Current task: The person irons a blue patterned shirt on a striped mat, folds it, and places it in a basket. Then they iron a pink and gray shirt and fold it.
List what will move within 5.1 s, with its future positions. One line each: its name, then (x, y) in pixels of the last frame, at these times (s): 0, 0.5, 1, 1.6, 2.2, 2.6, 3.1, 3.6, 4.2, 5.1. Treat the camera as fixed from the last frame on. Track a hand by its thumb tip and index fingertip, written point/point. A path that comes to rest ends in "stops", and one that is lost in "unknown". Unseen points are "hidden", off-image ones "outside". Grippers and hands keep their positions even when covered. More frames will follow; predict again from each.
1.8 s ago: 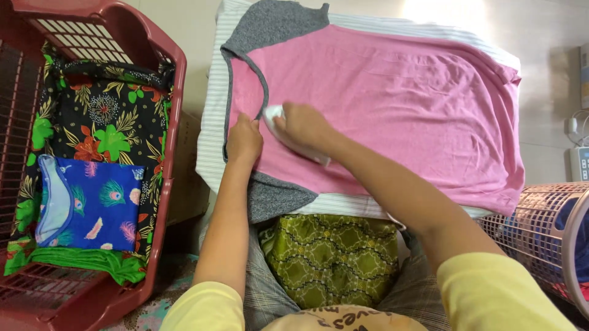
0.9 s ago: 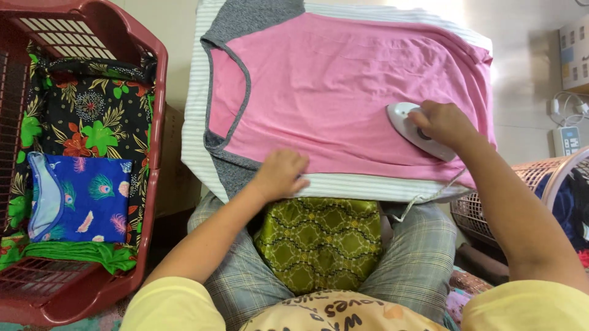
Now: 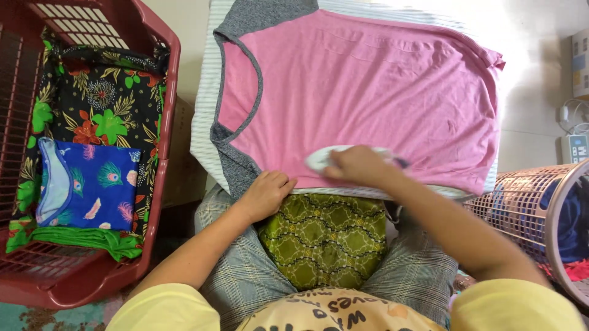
small white iron: (345, 162) (297, 154) (294, 162) (410, 148) (403, 161) (408, 160) (455, 162) (487, 167) (472, 157) (465, 127)
left hand: (281, 193)/(295, 180) (239, 153)/(219, 145) (212, 154)/(203, 154) (326, 172)/(324, 167) (330, 148)/(333, 136) (311, 128)/(298, 113) (336, 128)/(336, 117) (391, 147)/(396, 133) (356, 127)/(358, 110) (356, 128)/(340, 97)
right hand: (325, 168)/(337, 167) (276, 148)/(287, 144) (268, 158)/(281, 157) (405, 136)/(412, 140) (394, 161)/(400, 155) (395, 161)/(405, 158) (451, 154)/(460, 155) (490, 163)/(498, 160) (451, 167)/(458, 156) (454, 120)/(460, 115)

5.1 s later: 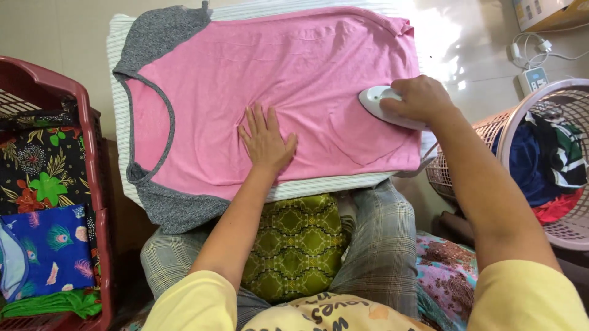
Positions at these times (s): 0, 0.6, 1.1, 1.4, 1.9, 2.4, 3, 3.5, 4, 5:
small white iron: (394, 107) (384, 95) (366, 85) (343, 82) (375, 77) (388, 110) (287, 246) (286, 260) (283, 263) (291, 243)
pink and gray shirt: (274, 106) (276, 106) (274, 103) (274, 102) (274, 103) (271, 103) (274, 120) (272, 124) (270, 122) (285, 144)
left hand: (293, 133)/(269, 107) (274, 76)/(268, 72) (271, 73)/(265, 69) (271, 74)/(265, 70) (270, 77)/(265, 71) (266, 98)/(256, 81) (253, 195)/(253, 188) (240, 212)/(245, 195) (208, 219)/(213, 198) (219, 214)/(222, 201)
right hand: (380, 103)/(388, 95) (370, 93)/(380, 88) (355, 82)/(365, 77) (334, 75)/(341, 69) (370, 54)/(381, 53) (391, 104)/(398, 108) (307, 257)/(296, 250) (305, 269)/(295, 257) (317, 259)/(303, 246) (409, 176)/(402, 168)

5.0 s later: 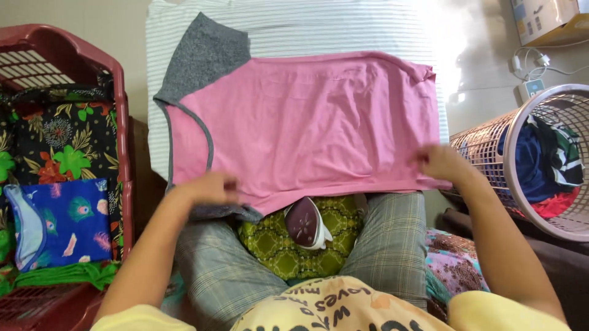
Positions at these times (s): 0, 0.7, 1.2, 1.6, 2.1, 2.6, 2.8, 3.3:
pink and gray shirt: (304, 129) (318, 127) (313, 104) (306, 101) (305, 101) (306, 98) (305, 99) (310, 109)
left hand: (237, 193)/(239, 181) (208, 64)/(188, 52) (166, 22)/(156, 17) (250, 69)/(235, 42) (206, 87)/(176, 78) (187, 97)/(178, 100) (207, 88)/(200, 78) (275, 30)/(272, 23)
right hand: (422, 166)/(415, 159) (448, 50)/(447, 52) (450, 11)/(447, 9) (374, 58)/(386, 46) (424, 83)/(447, 81) (444, 104)/(451, 109) (443, 83)/(446, 83) (386, 33)/(386, 22)

